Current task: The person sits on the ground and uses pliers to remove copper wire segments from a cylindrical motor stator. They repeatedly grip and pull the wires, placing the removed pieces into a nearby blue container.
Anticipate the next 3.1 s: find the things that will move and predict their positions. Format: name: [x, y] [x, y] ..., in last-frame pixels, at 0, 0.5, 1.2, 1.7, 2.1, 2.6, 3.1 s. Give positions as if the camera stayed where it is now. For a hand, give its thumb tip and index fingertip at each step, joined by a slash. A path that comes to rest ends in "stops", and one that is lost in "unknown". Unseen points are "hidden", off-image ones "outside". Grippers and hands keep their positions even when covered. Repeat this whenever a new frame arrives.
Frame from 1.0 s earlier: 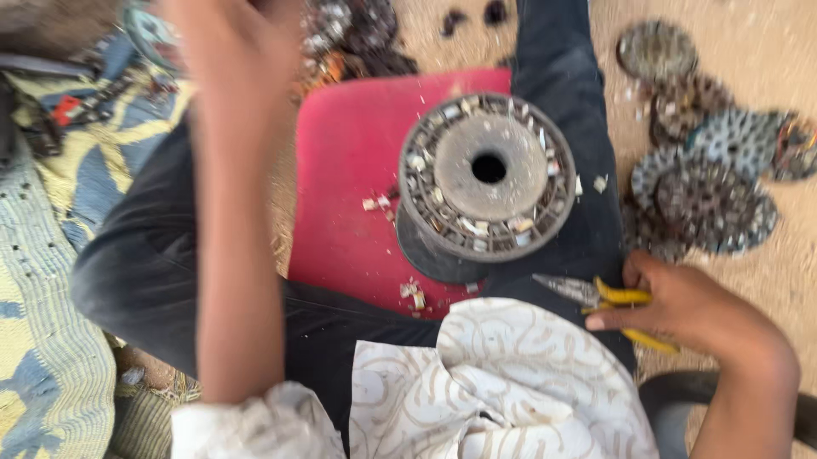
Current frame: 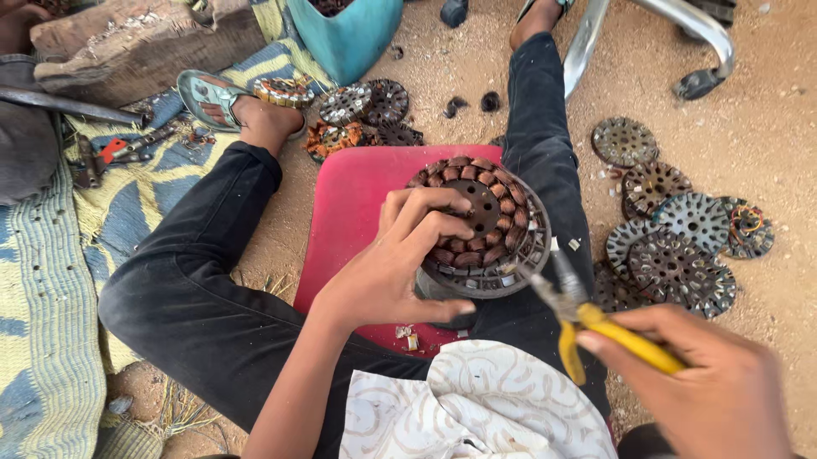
yellow-handled pliers: [585, 319] [545, 295] [519, 288] [526, 290] [568, 276] [547, 279] [530, 320]
round motor stator with copper windings: [470, 213] [487, 218] [456, 213] [460, 211] [463, 210] [459, 213] [472, 207]
left hand: [463, 310]/[464, 235] [501, 164]/[494, 172] [516, 200]/[532, 169] [533, 210]/[544, 186] [554, 280]/[555, 227] [548, 216]/[532, 199] [436, 133]/[433, 137]
right hand: [595, 342]/[610, 327] [548, 322]/[583, 327] [508, 303]/[525, 274] [514, 310]/[527, 295] [578, 275]/[547, 287] [566, 296]/[536, 292] [547, 351]/[551, 326]

